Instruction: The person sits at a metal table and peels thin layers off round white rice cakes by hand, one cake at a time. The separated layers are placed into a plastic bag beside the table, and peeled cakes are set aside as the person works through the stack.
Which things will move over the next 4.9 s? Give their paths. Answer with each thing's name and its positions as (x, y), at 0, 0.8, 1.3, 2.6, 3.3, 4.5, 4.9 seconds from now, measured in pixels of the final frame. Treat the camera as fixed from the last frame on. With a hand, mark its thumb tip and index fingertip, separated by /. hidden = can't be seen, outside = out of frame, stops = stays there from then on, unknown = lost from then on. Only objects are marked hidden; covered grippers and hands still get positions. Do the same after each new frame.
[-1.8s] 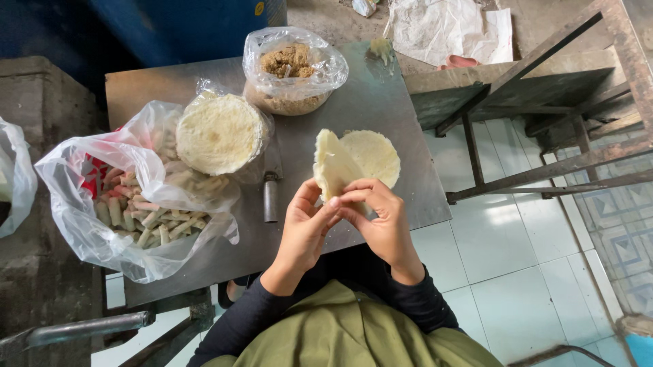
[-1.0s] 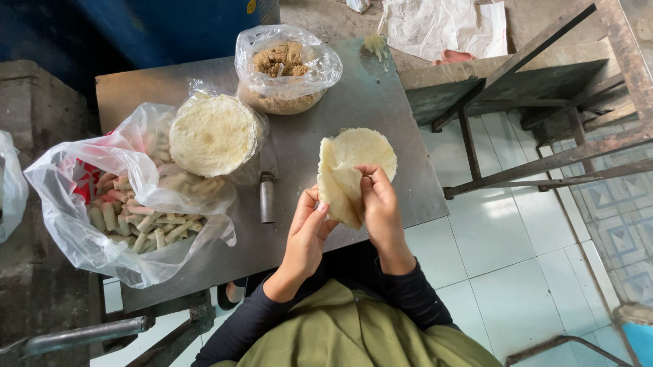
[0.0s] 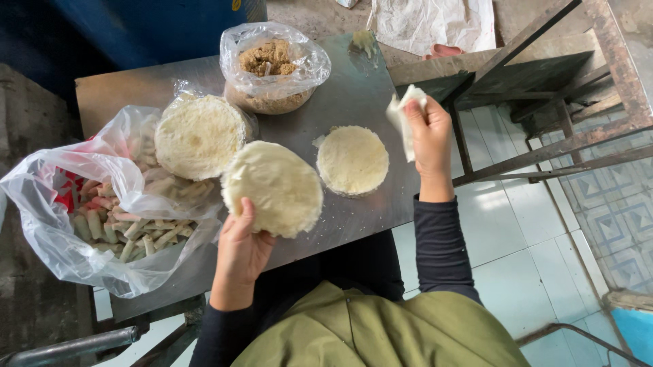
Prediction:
thin stack of round white rice wrappers: (272, 189) (268, 186) (291, 186) (295, 184) (299, 182) (311, 178) (309, 175)
single round white rice wrapper: (406, 120) (352, 158) stops
left hand: (243, 198)/(263, 187) (244, 198)/(256, 185) (248, 193)/(283, 178) (253, 207)/(312, 179) (247, 212)/(310, 172) (306, 210)/(313, 180) (314, 205)/(316, 184)
right hand: (410, 100)/(403, 103) (331, 177)/(333, 171) (345, 178)/(341, 167) (314, 227)/(310, 211) (320, 219)/(312, 211) (329, 198)/(316, 198) (311, 211)/(314, 191)

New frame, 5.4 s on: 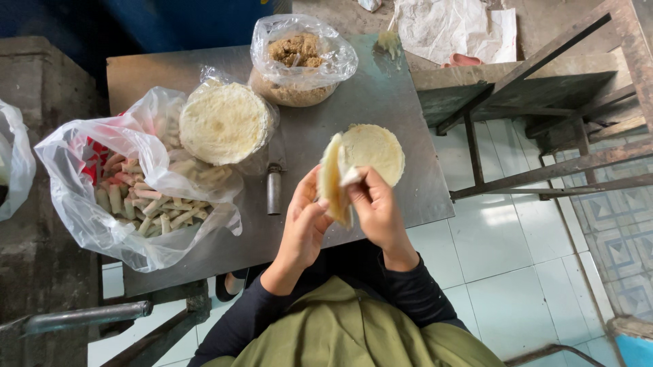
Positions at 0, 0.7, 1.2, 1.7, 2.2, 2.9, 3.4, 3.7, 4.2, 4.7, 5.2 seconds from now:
thin stack of round white rice wrappers: (331, 178) (319, 180) (249, 161) (263, 167) (314, 172) (331, 176) (334, 175) stops
single round white rice wrapper: (348, 175) (360, 170) (446, 135) (369, 154) stops
left hand: (318, 198)/(319, 174) (293, 185)/(315, 170) (209, 187)/(229, 155) (222, 186)/(241, 160) (257, 180)/(306, 159) (322, 189)/(332, 172) (340, 212)/(335, 174) (342, 213)/(338, 181) (342, 228)/(333, 176) (336, 217)/(337, 179) (330, 210)/(334, 173)
right hand: (349, 186)/(344, 182) (368, 168)/(362, 157) (448, 132)/(444, 119) (371, 176)/(362, 170) (336, 223)/(339, 194) (342, 217)/(347, 203) (352, 200)/(348, 194) (343, 215)/(344, 202) (345, 208)/(342, 205) (343, 218)/(340, 209) (372, 177)/(368, 175)

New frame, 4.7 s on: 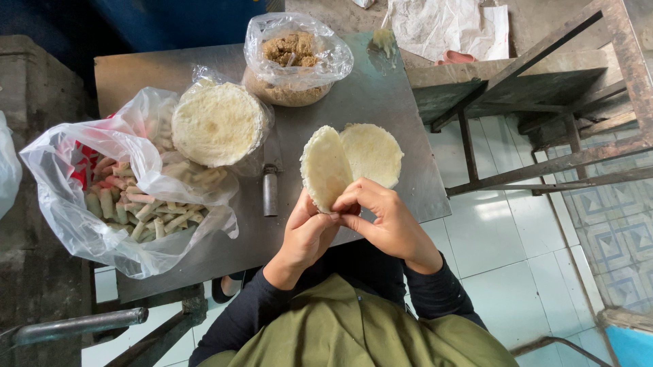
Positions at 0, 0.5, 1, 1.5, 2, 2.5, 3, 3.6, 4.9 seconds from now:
thin stack of round white rice wrappers: (326, 168) (331, 170) (329, 200) (265, 169) (281, 169) (315, 168) (328, 171) (332, 188) (275, 169)
single round white rice wrapper: hidden (345, 188) (363, 182) (370, 146) (364, 156) (370, 155) (370, 155) (370, 155) hidden
left hand: (333, 217)/(334, 178) (327, 211)/(330, 173) (312, 216)/(321, 185) (253, 202)/(244, 165) (271, 200)/(265, 163) (308, 202)/(309, 166) (326, 212)/(327, 170) (332, 200)/(339, 184) (251, 184)/(263, 175)
right hand: (340, 219)/(338, 210) (369, 176)/(365, 175) (371, 165)/(360, 168) (364, 159)/(362, 153) (352, 175)/(343, 161) (327, 221)/(330, 199) (342, 215)/(337, 205) (334, 203)/(328, 182) (360, 176)/(355, 169)

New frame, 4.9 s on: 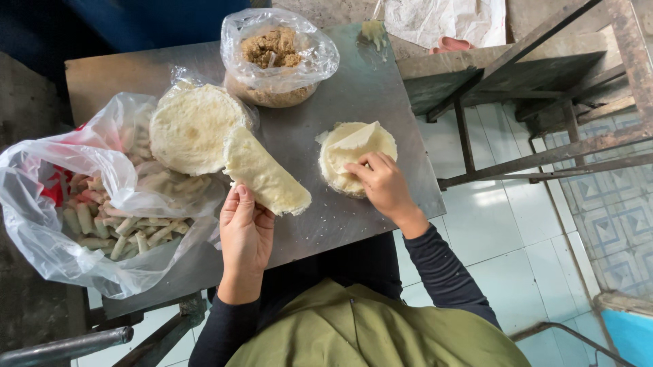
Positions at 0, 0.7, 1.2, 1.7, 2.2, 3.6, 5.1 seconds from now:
thin stack of round white rice wrappers: (264, 171) (275, 174) (309, 171) (333, 200) (325, 190) (311, 188) (263, 202)
single round white rice wrapper: (356, 149) (358, 156) (358, 162) stops
single round white rice wrapper: hidden hidden hidden hidden hidden (345, 175) (373, 176)
left hand: (239, 188)/(252, 178) (252, 188)/(265, 180) (298, 200)/(309, 180) (329, 210)/(321, 182) (320, 197)/(320, 184) (298, 192)/(312, 185) (253, 167)/(229, 141)
right hand: (354, 174)/(347, 167) (349, 185)/(345, 173) (322, 215)/(321, 193) (344, 198)/(336, 193) (340, 192)/(338, 193) (364, 161)/(344, 155) (401, 155)/(396, 144)

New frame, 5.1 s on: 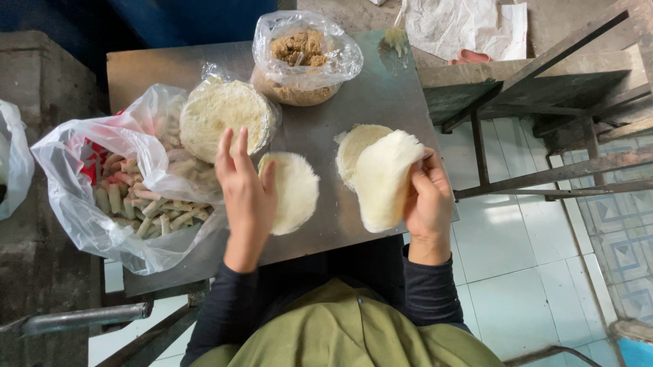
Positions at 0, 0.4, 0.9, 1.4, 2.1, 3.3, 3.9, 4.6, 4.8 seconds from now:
single round white rice wrapper: (388, 178) (323, 175) (331, 190) (341, 203) (351, 207) (387, 187) (375, 155) (371, 163) (371, 163)
single round white rice wrapper: hidden hidden hidden hidden (334, 194) (293, 180) (254, 185) (419, 147) (417, 133)
left hand: (272, 162)/(252, 136) (304, 183)/(330, 177) (330, 198)/(340, 195) (328, 194)/(331, 193) (340, 193)/(342, 177) (256, 173)/(262, 174) (237, 174)/(239, 165) (387, 143)/(399, 113) (390, 151)/(415, 97)
right hand: (417, 159)/(412, 148) (342, 209)/(338, 197) (345, 209)/(350, 190) (349, 221)/(357, 202) (365, 198)/(357, 188) (426, 169)/(418, 161) (361, 175)/(364, 171) (439, 118)/(435, 123) (433, 128)/(431, 133)

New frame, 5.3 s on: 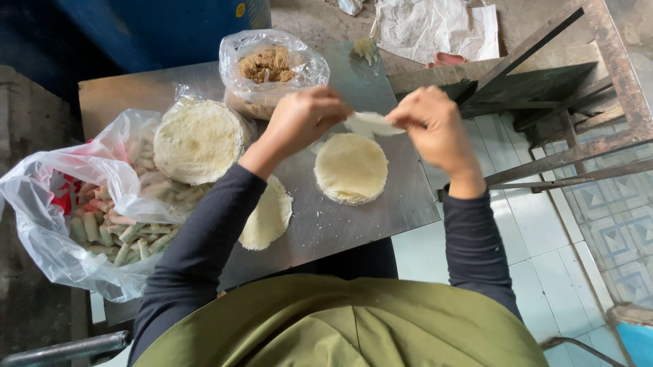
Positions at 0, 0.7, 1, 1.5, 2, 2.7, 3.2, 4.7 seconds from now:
thin stack of round white rice wrappers: (265, 213) (265, 213) (265, 213) (265, 213) (265, 213) (250, 206) (306, 219) (315, 215)
single round white rice wrapper: (373, 124) (352, 162) (336, 207) (357, 159) (348, 165) stops
left hand: (344, 119)/(345, 114) (333, 187)/(334, 178) (358, 176)/(356, 148) (340, 147)/(336, 141) (330, 148)/(325, 133) (262, 226)/(251, 218) (320, 221)/(304, 187) (306, 204)/(304, 201)
right hand: (398, 125)/(391, 123) (380, 186)/(367, 181) (346, 191)/(341, 167) (373, 141)/(373, 139) (367, 146)/(375, 138) (283, 211)/(281, 206) (329, 196)/(321, 186) (322, 197)/(322, 194)

